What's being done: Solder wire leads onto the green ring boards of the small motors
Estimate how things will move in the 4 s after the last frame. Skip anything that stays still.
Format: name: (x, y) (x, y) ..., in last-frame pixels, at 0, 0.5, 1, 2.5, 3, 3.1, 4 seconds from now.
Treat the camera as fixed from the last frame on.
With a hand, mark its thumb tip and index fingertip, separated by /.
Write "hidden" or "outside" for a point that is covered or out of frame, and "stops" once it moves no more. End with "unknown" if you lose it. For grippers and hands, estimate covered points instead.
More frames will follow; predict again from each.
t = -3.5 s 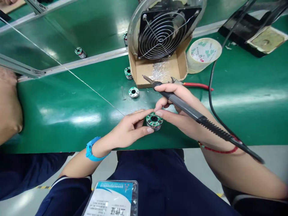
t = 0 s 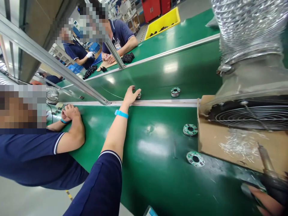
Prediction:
soldering iron: hidden hidden (261, 208) (284, 208) hidden hidden outside
solder wire: (115, 95) (141, 84) (138, 82) (157, 111) (160, 141) (161, 144) (144, 128)
small motor with green ring board: hidden hidden hidden (255, 193) outside outside (237, 205)
small motor with green ring board: (138, 94) (158, 92) (158, 93) (163, 127) stops
small motor with green ring board: (176, 92) (176, 92) (167, 92) (173, 132) stops
left hand: (139, 92)/(136, 87) (163, 92)/(161, 86) (164, 95)/(161, 87) (190, 162)/(196, 154) outside outside (195, 185)/(199, 175)

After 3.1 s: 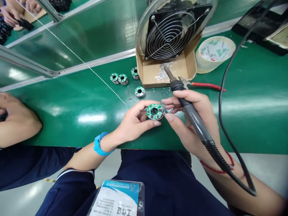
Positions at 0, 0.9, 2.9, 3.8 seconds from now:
soldering iron: (191, 114) (173, 109) hidden (198, 104)
red-handled cutting pliers: (198, 86) (198, 86) (198, 86) (179, 114)
solder wire: (99, 77) (92, 79) (110, 76) (113, 74)
small motor with green ring board: (155, 112) (155, 104) (154, 107) (152, 109)
left hand: (165, 124)/(160, 107) (141, 110)/(142, 102) (157, 113)/(163, 103) (160, 115)/(158, 105)
right hand: (165, 116)/(173, 93) (164, 109)/(157, 96) unknown

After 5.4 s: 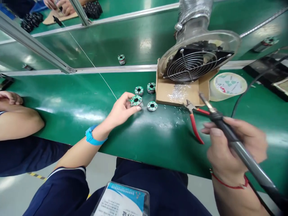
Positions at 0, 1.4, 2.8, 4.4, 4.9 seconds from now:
soldering iron: hidden (208, 136) (224, 145) hidden (230, 114)
solder wire: (98, 72) (123, 86) (125, 90) (130, 90) (129, 91)
small motor with green ring board: (136, 101) (168, 130) (173, 124) stops
left hand: (141, 108)/(136, 100) (172, 141)/(170, 126) (160, 124)/(161, 127) (167, 127)/(175, 114) (171, 128)/(173, 119)

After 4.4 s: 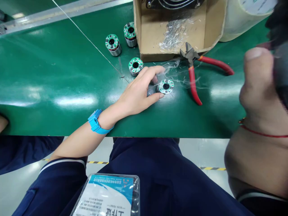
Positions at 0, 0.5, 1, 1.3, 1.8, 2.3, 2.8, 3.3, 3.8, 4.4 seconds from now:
soldering iron: hidden (242, 57) (227, 76) (243, 57) (231, 68) (231, 69) (237, 79) (214, 89) (213, 96) (198, 96)
red-handled cutting pliers: (198, 66) (200, 70) (187, 95) (199, 69) (196, 63) stops
solder wire: (92, 44) (92, 44) (94, 48) (81, 35) outside outside (12, 21) (34, 25) (73, 53) (79, 59)
small motor with green ring board: (165, 87) (162, 86) (161, 87) (157, 71) outside outside outside stops
small motor with green ring board: hidden hidden hidden hidden outside outside (97, 69) (152, 99) (162, 107) (162, 107)
left hand: (158, 94)/(167, 74) (162, 94)/(164, 82) (161, 96)/(164, 82) (159, 85)/(160, 69) outside outside (102, 79)/(100, 65) (159, 111)/(157, 93) (173, 124)/(168, 99) (172, 119)/(169, 97)

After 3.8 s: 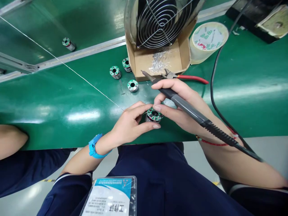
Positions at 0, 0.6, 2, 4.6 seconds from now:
soldering iron: (184, 106) (175, 107) (201, 113) (215, 87)
solder wire: (92, 86) (96, 89) (102, 68) (105, 81)
small motor with green ring board: (154, 116) (154, 115) (154, 99) (153, 100)
left hand: (163, 128)/(159, 109) (163, 124)/(160, 107) (140, 106)/(148, 97) (153, 107)/(159, 93)
right hand: (154, 107)/(152, 89) (156, 108)/(153, 97) (187, 110)/(183, 101) (188, 93)/(200, 67)

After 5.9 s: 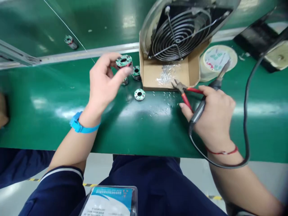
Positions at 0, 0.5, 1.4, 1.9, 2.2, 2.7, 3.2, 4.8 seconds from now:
soldering iron: (208, 96) (211, 102) (219, 121) (197, 125) (198, 128) (194, 128) (165, 110) (200, 125)
solder wire: (76, 40) (50, 28) (73, 82) (94, 90) (99, 93) (104, 95) (96, 83) (110, 79)
small motor with green ring board: (124, 62) (104, 39) (75, 41) stops
small motor with green ring board: (71, 42) (71, 42) (123, 108) (162, 135) (163, 137) (165, 135) (157, 110) (156, 111)
left hand: (131, 68)/(125, 60) (96, 35)/(84, 24) (125, 113)/(125, 102) (163, 144)/(168, 127) (165, 147)/(168, 132) (165, 145)/(168, 129) (144, 115)/(149, 103) (144, 113)/(154, 108)

